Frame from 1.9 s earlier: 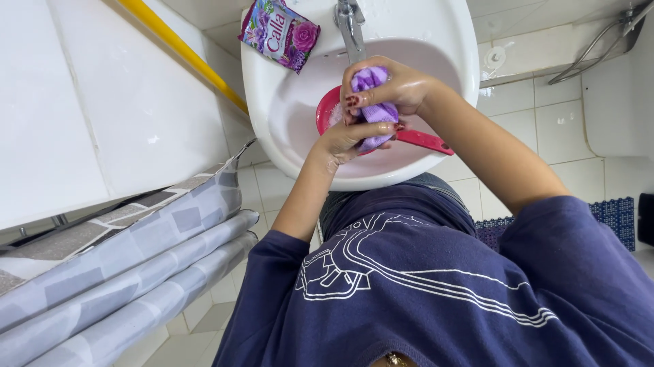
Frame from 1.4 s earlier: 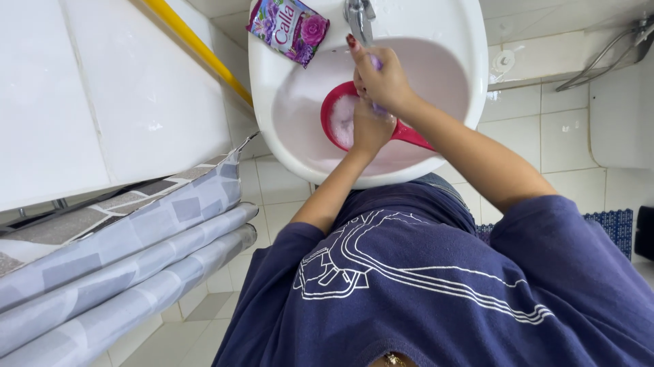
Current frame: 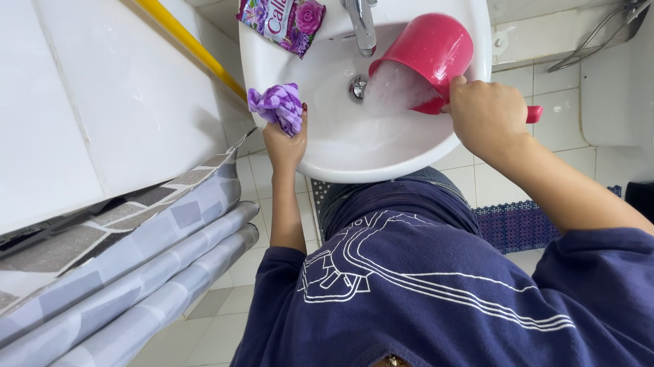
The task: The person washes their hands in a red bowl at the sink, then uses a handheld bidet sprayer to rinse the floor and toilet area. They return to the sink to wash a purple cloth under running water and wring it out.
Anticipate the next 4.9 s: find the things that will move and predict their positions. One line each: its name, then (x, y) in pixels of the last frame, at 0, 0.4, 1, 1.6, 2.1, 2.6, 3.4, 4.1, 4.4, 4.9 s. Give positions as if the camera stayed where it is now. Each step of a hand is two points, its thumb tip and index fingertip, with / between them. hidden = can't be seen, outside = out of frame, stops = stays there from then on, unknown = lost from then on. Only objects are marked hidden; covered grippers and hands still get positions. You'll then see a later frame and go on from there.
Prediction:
purple striped cloth: (278, 106) (324, 103) (357, 110) (419, 102) (408, 95) (367, 140) (380, 129) (392, 119) (380, 115) (366, 86)
red plastic water dipper: (424, 63) (439, 49) (574, 4) (523, 52) (468, 54) (460, 39) (462, 42) (462, 42) hidden hidden
left hand: (305, 113)/(300, 112) (347, 110)/(337, 112) (373, 121)/(365, 125) (438, 108)/(433, 110) (435, 97)/(428, 87) (386, 132)/(377, 113) unknown
right hand: (444, 110)/(468, 99) (481, 102)/(489, 99) (578, 28)/(566, 40) (493, 95)/(488, 90) (448, 89)/(444, 86) (428, 77)/(427, 74) (432, 86)/(449, 84) (532, 36)/(542, 19) (409, 17)/outside unknown

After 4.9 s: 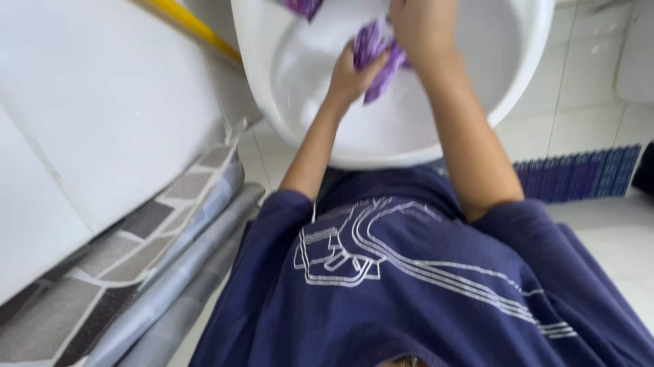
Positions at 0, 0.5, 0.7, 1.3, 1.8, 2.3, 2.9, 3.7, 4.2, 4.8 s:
purple striped cloth: (376, 56) (405, 45) (392, 41) (376, 59) (373, 58) (384, 61) (375, 54) (388, 58) (374, 42) (390, 42)
left hand: (387, 58)/(373, 42) (375, 33)/(368, 11) (388, 32)/(379, 7) (373, 43)/(363, 40) (361, 24)/(384, 29) (365, 36)/(369, 35) (353, 15)/(361, 20) (366, 16)/(356, 10) (358, 21)/(369, 18) (369, 39)/(355, 36)

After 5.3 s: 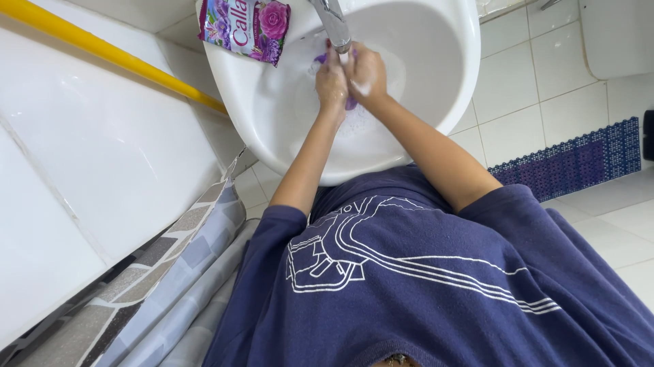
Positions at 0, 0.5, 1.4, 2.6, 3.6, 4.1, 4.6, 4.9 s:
purple striped cloth: (343, 82) (350, 82) (346, 92) (339, 97) (338, 66) (326, 80) (338, 78) (334, 81)
left hand: (332, 46)/(344, 49) (342, 62)/(333, 62) (325, 59)/(342, 56) (325, 55)/(356, 57) (306, 55)/(315, 46) (311, 59)/(332, 53) (304, 76)/(291, 76) (350, 103)/(317, 71)
right hand: (342, 49)/(346, 56) (352, 106)/(350, 55) (342, 71)/(351, 76) (327, 117)/(331, 98) (347, 45)/(343, 45) (312, 80)/(331, 79) (366, 27)/(376, 36) (349, 49)/(360, 40)

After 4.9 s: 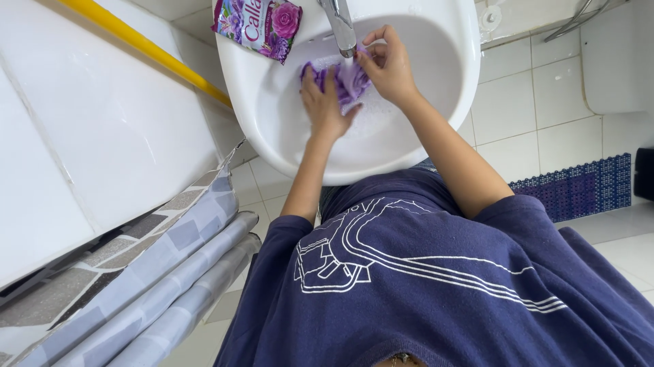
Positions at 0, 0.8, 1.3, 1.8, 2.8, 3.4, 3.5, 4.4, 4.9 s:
purple striped cloth: (342, 81) (374, 79) (361, 74) (348, 72) (359, 89) hidden hidden (323, 135) (307, 133)
left hand: (356, 104)/(327, 70) (382, 99)/(364, 62) (360, 103)/(340, 76) (323, 49)/(349, 54) (346, 74)/(357, 84) (423, 138)/(391, 131) (417, 132)/(386, 127) (264, 103)/(285, 134) (248, 101)/(264, 130)
right hand: (360, 50)/(371, 43) (412, 53)/(409, 50) (376, 33)/(369, 30) (347, 52)/(343, 46) (355, 53)/(346, 66) (322, 107)/(359, 114) (322, 113)/(356, 118) unknown

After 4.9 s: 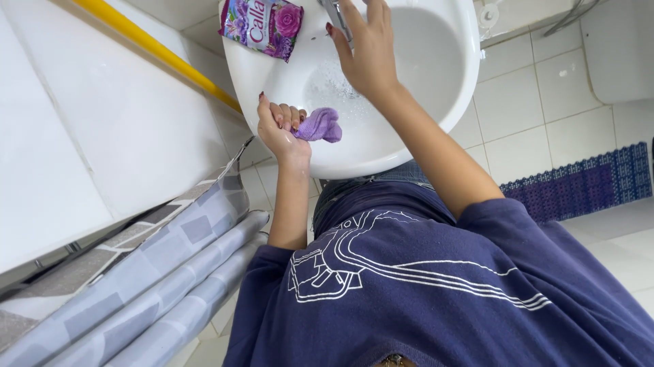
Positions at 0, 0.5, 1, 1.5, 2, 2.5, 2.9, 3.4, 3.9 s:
purple striped cloth: (318, 125) (361, 116) (374, 132) (370, 126) (365, 119) (360, 111) (365, 93) (379, 109) hidden
left hand: (261, 97)/(276, 124) (353, 109)/(359, 132) (420, 151)/(399, 141) (388, 121)/(379, 116) (350, 102)/(358, 83) (344, 68)/(386, 76) (318, 71)/(341, 80) (435, 163)/(408, 148) (396, 127)/(382, 122)
right hand: (337, 35)/(340, 4) (361, 77)/(359, 107) (319, 122)/(357, 129) (314, 112)/(333, 115) (364, 70)/(386, 80) (315, 181)/(345, 175) (417, 39)/(395, 77) (337, 80)/(347, 86) (314, 88)/(319, 95)

